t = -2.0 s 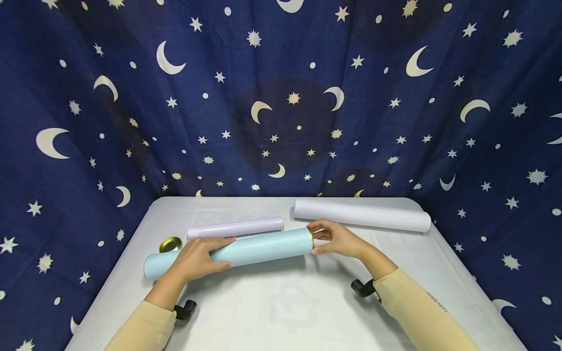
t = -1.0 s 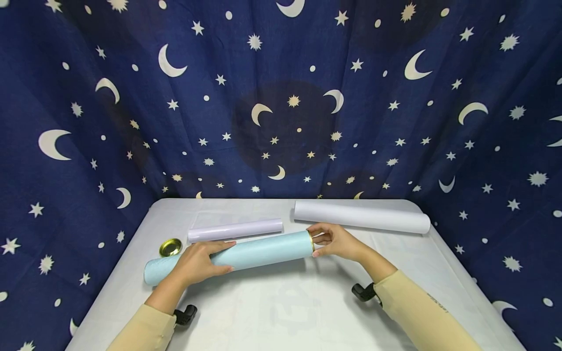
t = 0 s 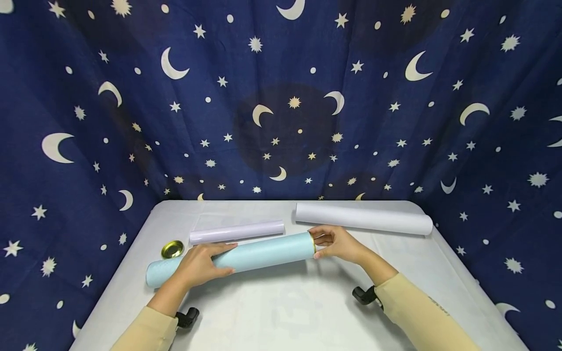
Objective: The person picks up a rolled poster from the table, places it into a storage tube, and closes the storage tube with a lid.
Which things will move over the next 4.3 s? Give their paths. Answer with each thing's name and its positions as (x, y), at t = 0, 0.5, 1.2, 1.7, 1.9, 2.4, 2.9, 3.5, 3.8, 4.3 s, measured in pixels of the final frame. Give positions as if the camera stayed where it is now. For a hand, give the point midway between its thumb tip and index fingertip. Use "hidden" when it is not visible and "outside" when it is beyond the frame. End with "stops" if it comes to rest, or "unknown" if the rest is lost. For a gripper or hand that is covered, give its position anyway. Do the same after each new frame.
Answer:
right hand: (320, 245) (319, 245) (320, 240) stops

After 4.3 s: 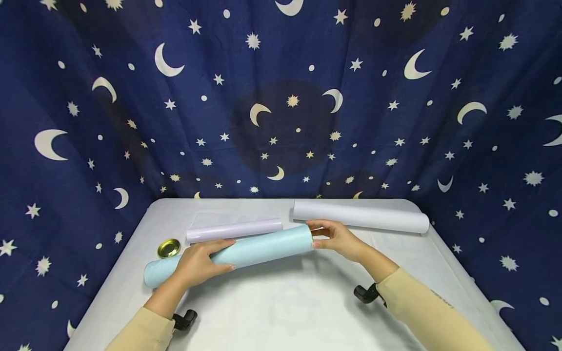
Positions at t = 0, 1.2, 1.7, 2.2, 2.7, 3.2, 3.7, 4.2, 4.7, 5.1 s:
light blue storage tube: (233, 254) (230, 248) (225, 237) (217, 223) (215, 215) stops
left hand: (243, 255) (243, 249) (237, 237) (232, 222) (231, 213) (232, 210) (232, 213) (231, 212) (234, 210) (239, 215)
right hand: (317, 235) (317, 233) (321, 226) (335, 217) (341, 210) (349, 207) (350, 208) (355, 207) stops

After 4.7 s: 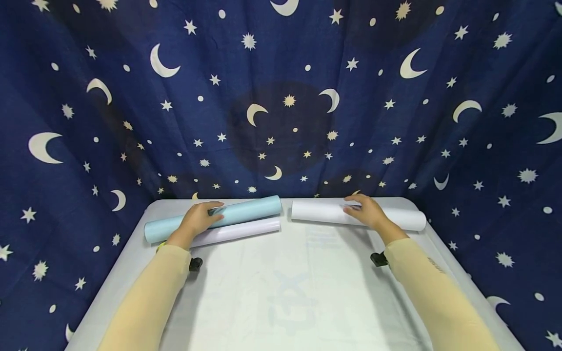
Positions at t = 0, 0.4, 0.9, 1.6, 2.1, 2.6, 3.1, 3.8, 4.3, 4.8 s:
white storage tube: (359, 214) (359, 214) (359, 214) (359, 215) (359, 215) (359, 216) (360, 219) (357, 222) (358, 228) (356, 231)
left hand: (232, 210) (237, 215) (238, 227) (241, 233) (241, 233) (241, 235) (242, 239) (240, 240) (237, 237) (237, 234)
right hand: (354, 205) (356, 207) (353, 210) (349, 213) (349, 213) (350, 214) (350, 215) (347, 220) (347, 225) (346, 230)

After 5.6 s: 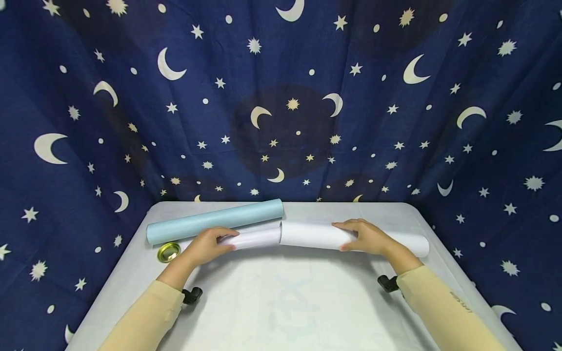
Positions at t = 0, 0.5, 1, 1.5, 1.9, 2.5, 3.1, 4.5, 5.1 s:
white storage tube: (356, 239) (353, 240) (348, 242) (347, 243) (346, 243) (346, 245) stops
rolled lavender poster: (239, 240) (244, 243) (247, 243) (253, 243) (257, 243) (258, 245) stops
left hand: (246, 242) (250, 243) (254, 243) (259, 244) (261, 244) (262, 245) (264, 246) (237, 244) (240, 246)
right hand: (345, 237) (343, 239) (339, 241) (338, 242) (337, 244) (336, 245) stops

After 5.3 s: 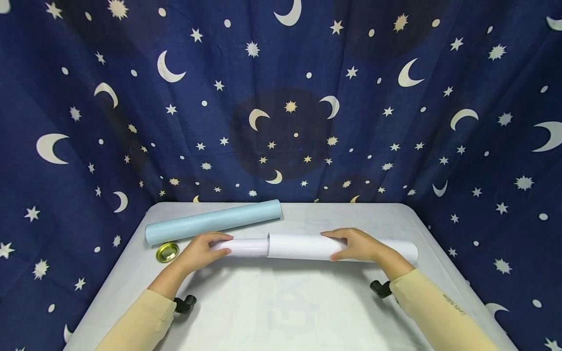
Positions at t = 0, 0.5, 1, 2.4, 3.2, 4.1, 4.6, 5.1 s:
left hand: (240, 245) (246, 246) (251, 246) (261, 247) (247, 244) (251, 247) (258, 248) (263, 248)

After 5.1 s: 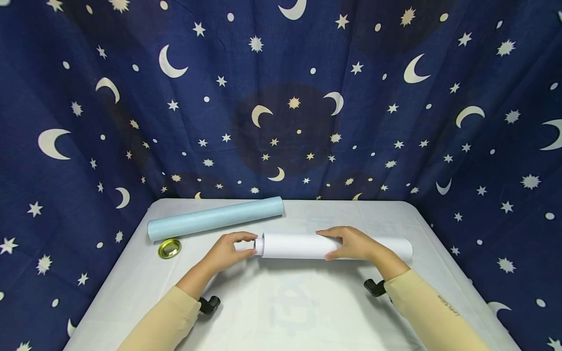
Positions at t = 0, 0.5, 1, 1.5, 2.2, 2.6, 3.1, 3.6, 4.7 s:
left hand: (265, 245) (270, 246) (272, 247) (267, 248) (248, 244) (227, 240) (206, 239) (184, 242) (175, 249)

